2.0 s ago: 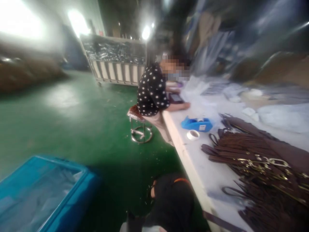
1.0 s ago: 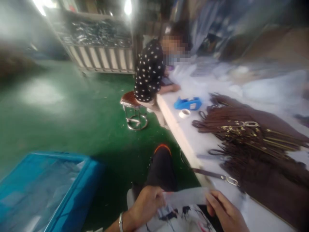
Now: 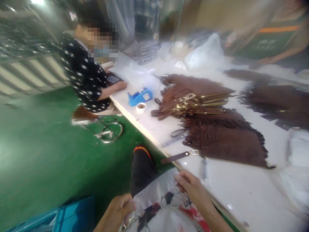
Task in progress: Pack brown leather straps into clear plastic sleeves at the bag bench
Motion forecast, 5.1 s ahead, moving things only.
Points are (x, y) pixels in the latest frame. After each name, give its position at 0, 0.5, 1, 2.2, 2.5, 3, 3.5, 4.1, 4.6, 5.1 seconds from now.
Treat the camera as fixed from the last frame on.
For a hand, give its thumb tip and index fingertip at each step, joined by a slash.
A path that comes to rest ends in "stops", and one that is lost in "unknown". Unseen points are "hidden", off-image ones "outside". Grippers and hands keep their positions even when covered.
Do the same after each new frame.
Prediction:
clear plastic sleeve: (155, 190) (153, 181) (156, 178) (161, 176) (155, 180) (172, 173) (171, 174) (171, 175) (182, 177) (170, 177)
brown leather strap with gold clasp: (175, 158) (175, 158) (175, 158) (180, 163) (182, 162) (183, 162) (183, 170) (180, 170) (185, 169) hidden
left hand: (137, 201)/(131, 214) (145, 184)/(146, 177) (153, 174)/(153, 183) (158, 172)/(156, 176) (166, 169)/(165, 173) (177, 172)/(170, 170) unknown
right hand: (177, 175)/(179, 183) (163, 176)/(166, 185) (167, 170)/(166, 176) (176, 164)/(173, 167) (179, 165)/(176, 170) (180, 166)/(177, 169) (186, 176)/(184, 182) (201, 162)/(197, 164) (202, 164)/(199, 166) (203, 164)/(200, 165)

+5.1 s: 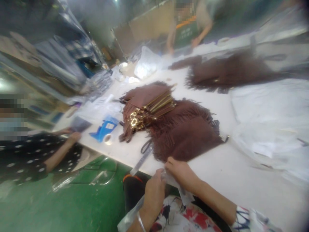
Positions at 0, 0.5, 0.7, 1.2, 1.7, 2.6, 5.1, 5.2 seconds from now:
clear plastic sleeve: (140, 206) (158, 184) (161, 184) (158, 191) (155, 200) (147, 212) (160, 187) (159, 197)
brown leather strap with gold clasp: hidden hidden hidden hidden (157, 194) (152, 204) (161, 185) (160, 191)
left hand: (164, 180)/(165, 172) (169, 170)/(169, 166) (169, 166)/(169, 165) (168, 160)/(167, 163) (162, 173)/(162, 176) (165, 173)/(163, 174) (167, 176)/(164, 179) (166, 177)/(163, 177)
right hand: (169, 169)/(168, 171) (177, 167)/(171, 166) (177, 167)/(172, 166) (172, 175)/(170, 173) (173, 171)/(172, 173) (168, 175)/(167, 177) outside (294, 195)/(292, 191)

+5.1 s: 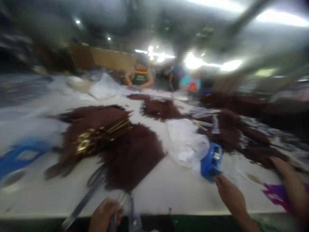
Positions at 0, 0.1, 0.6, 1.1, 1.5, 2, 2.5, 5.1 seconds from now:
clear plastic sleeve: (114, 220) outside outside outside outside outside outside outside
brown leather strap with gold clasp: (114, 218) (113, 228) outside outside outside outside outside hidden
left hand: (123, 202)/(119, 208) (121, 204)/(117, 207) (117, 207)/(117, 207) (117, 209)/(119, 208) (117, 210)/(119, 208) (118, 203)/(119, 209) (117, 201)/(118, 210) (116, 208)/(118, 208)
right hand: (214, 180)/(214, 181) (194, 179)/(194, 178) (124, 204)/(122, 207) (122, 204)/(120, 210) (122, 204)/(120, 206) (122, 204)/(121, 201) (123, 204)/(119, 204) (124, 204)/(124, 206)

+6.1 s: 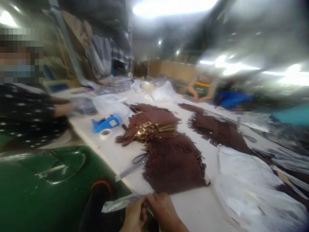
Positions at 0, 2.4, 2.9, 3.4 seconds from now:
clear plastic sleeve: (123, 203) (130, 188) stops
brown fringed leather bag: (175, 169) (174, 147) (177, 176) (177, 176)
right hand: (152, 203)/(149, 202) (181, 156)/(177, 152) (184, 199)/(176, 190) (177, 193)/(173, 185)

